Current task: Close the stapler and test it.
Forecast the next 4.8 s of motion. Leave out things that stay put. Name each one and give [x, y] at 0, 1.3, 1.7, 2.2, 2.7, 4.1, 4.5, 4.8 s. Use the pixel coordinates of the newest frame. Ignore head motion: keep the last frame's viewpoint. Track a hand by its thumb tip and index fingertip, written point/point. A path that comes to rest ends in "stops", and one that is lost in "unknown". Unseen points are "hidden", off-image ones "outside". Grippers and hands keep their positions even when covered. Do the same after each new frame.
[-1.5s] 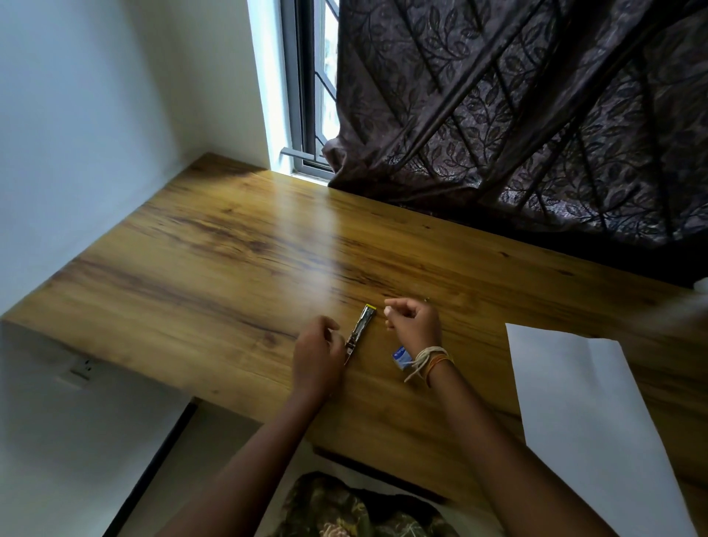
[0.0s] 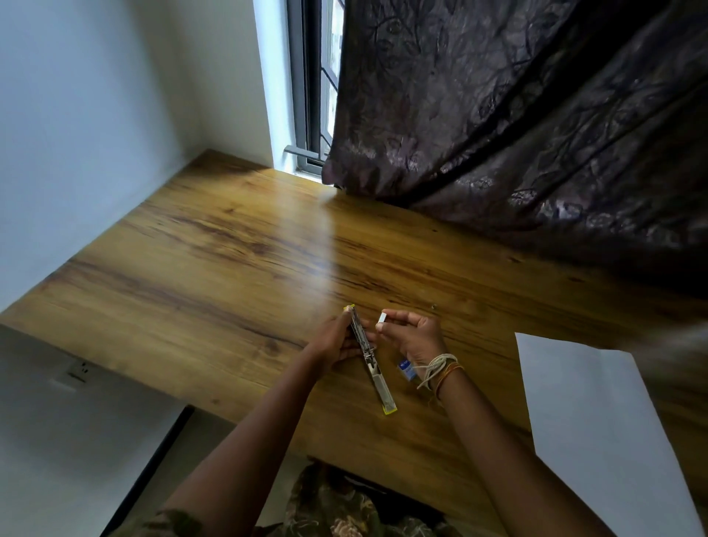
strip of staples: [382, 319] [373, 323] [366, 331] [362, 334] hidden hidden hidden hidden
left hand: [351, 309]/[370, 327] [357, 311]/[365, 329] [358, 312]/[365, 328] [359, 311]/[365, 326] [357, 322]/[365, 330] [358, 333]/[358, 332] [362, 331]/[370, 333] [364, 330]/[367, 331]
right hand: [377, 332]/[381, 318] [371, 330]/[371, 314] [363, 340]/[361, 325] [361, 346]/[356, 328] [363, 342]/[359, 325] [370, 335]/[360, 305] [371, 327]/[372, 315] [363, 339]/[366, 317]

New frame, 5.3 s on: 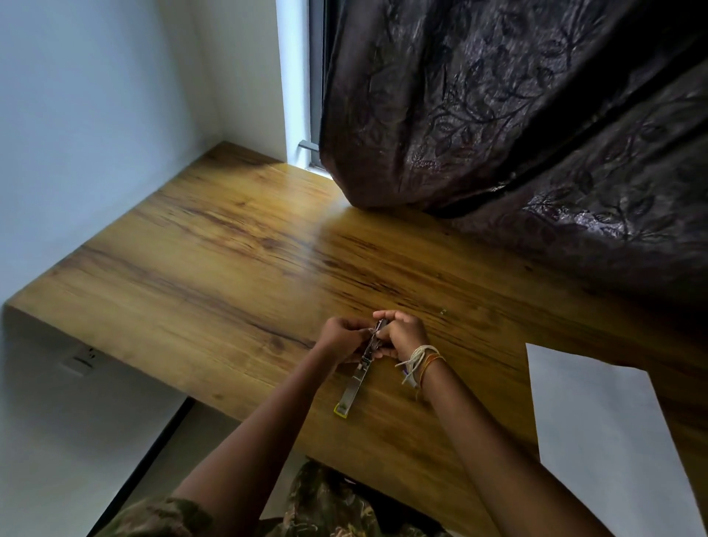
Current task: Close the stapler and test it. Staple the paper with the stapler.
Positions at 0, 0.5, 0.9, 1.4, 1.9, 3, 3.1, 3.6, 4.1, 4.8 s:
yellow and metal stapler: [362, 367] [353, 355] [353, 351] [354, 351] [359, 349] [391, 331] [391, 332] [438, 336] [485, 372] [626, 478]
left hand: [370, 329]/[376, 329] [363, 326]/[376, 322] [365, 324]/[377, 321] [366, 326]/[377, 323] [365, 323]/[376, 318] [379, 342]/[387, 336] [379, 342]/[387, 337] [387, 347]/[389, 344] [419, 341]/[417, 341] [547, 442]/[539, 453]
right hand: [385, 341]/[372, 321] [381, 323]/[374, 303] [357, 338]/[381, 304] [375, 333]/[381, 301] [354, 382]/[362, 316] [395, 321]/[386, 326] [394, 323]/[385, 327] [439, 328]/[431, 328] [485, 362]/[479, 362] [626, 467]/[615, 456]

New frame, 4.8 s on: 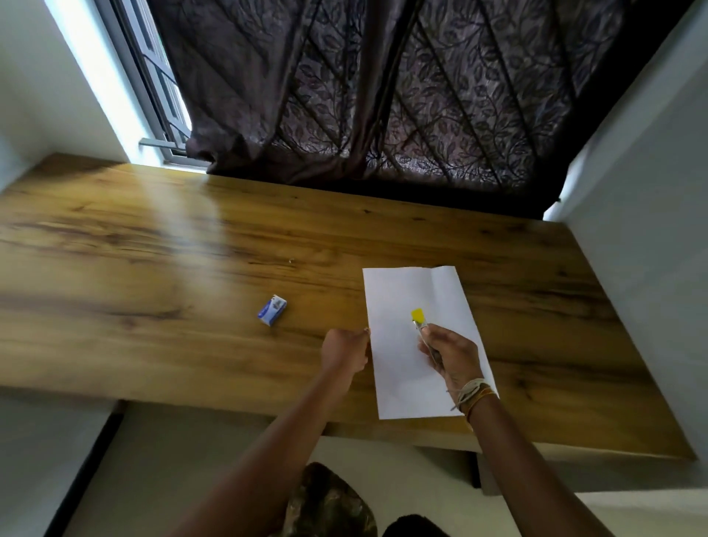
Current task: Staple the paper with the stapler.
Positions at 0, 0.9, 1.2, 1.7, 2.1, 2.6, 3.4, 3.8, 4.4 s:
yellow and metal stapler: [427, 340] [433, 351] [434, 349] [439, 352] [457, 377] [464, 376] [447, 354] [440, 344] [434, 336]
white paper sheets: [420, 335] [428, 334] [428, 332] [425, 337] [416, 309] [423, 298] [411, 278] [400, 276] [399, 277]
left hand: [367, 332]/[366, 342] [406, 363]/[401, 374] [410, 367]/[395, 362] [399, 398]/[387, 394] [415, 366]/[407, 361] [423, 342]/[417, 340] [413, 319]/[412, 319] [413, 319]/[411, 320] [412, 325]/[407, 320]
right hand: [423, 331]/[421, 328] [431, 344]/[426, 344] [433, 344]/[429, 343] [437, 346]/[427, 347] [454, 359]/[438, 373] [468, 336]/[443, 378] [451, 317]/[428, 348] [426, 339]/[432, 338] [429, 330]/[433, 333]

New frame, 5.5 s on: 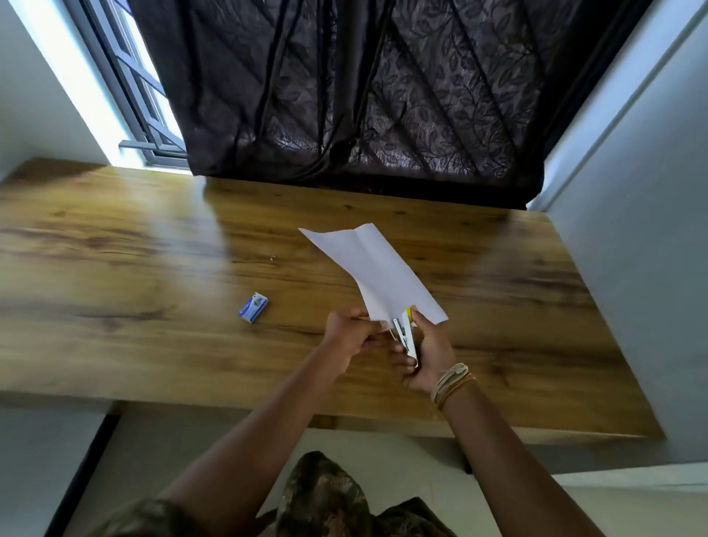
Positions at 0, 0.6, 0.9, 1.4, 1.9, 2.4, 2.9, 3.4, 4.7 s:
yellow and metal stapler: [407, 337] [401, 333] [400, 331] [388, 332] [389, 327] [393, 334] [395, 337] [395, 335] hidden
left hand: [388, 327]/[381, 319] [386, 322]/[381, 315] [387, 318]/[382, 313] [393, 295]/[387, 305] [376, 297]/[382, 312] [369, 305]/[372, 313] [373, 307]/[375, 314] [370, 305]/[373, 311] [357, 302]/[355, 303]
right hand: [409, 305]/[389, 332] [397, 300]/[383, 320] [397, 298]/[384, 319] [382, 296]/[368, 311] [389, 295]/[368, 309] [398, 302]/[378, 321] [395, 302]/[379, 328] [392, 300]/[381, 317] [387, 319]/[398, 290]

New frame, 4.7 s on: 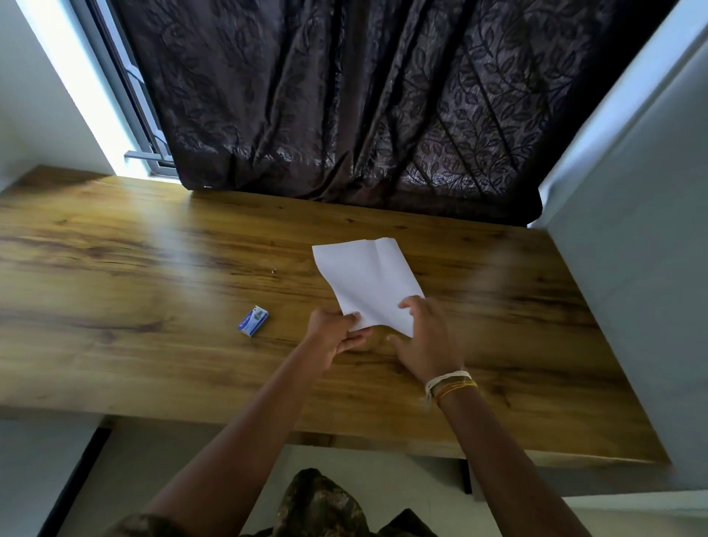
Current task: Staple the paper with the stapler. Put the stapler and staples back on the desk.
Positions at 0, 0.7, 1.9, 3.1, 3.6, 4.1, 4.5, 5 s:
yellow and metal stapler: hidden hidden hidden [442, 374] [442, 374] [430, 362] [385, 341] [286, 289]
small blue staple box: [253, 321] [253, 321] [253, 321] [253, 321] [253, 321] [253, 321] [253, 321] [244, 301]
left hand: [359, 318]/[356, 318] [354, 312]/[348, 320] [358, 316]/[356, 316] [323, 327]/[312, 298] [312, 331]/[313, 315] [322, 334]/[319, 321] [264, 335]/[267, 327] [243, 304]/[237, 302]
right hand: [389, 336]/[400, 307] [383, 316]/[377, 312] [382, 326]/[377, 323] [374, 341]/[370, 340] [386, 346]/[387, 329] [426, 368]/[441, 358] [375, 341]/[381, 344] [286, 298]/[295, 303]

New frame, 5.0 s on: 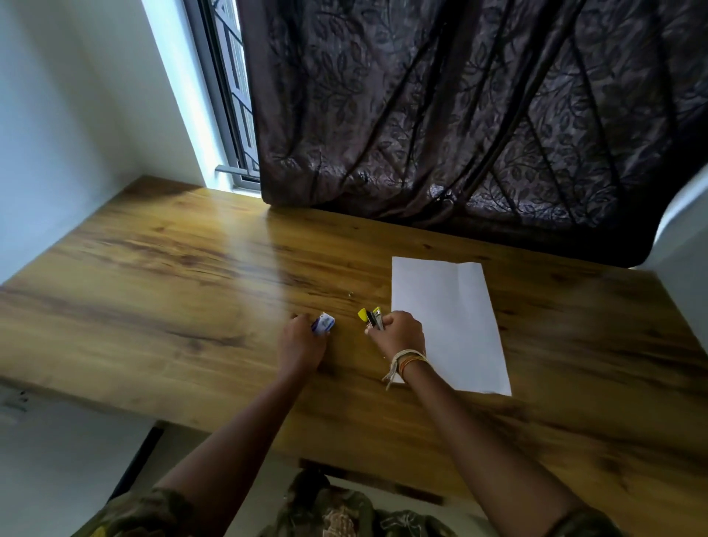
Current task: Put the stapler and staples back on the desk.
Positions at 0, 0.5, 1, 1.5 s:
yellow and metal stapler: [374, 320] [365, 257] [369, 248] [368, 253]
small blue staple box: [323, 324] [324, 262] [333, 254] [332, 256]
left hand: [322, 328]/[315, 324] [326, 265]/[321, 268] [337, 258]/[327, 255] [342, 263]/[320, 252]
right hand: [366, 326]/[374, 332] [362, 264]/[371, 271] [362, 261]/[382, 255] [363, 265]/[385, 263]

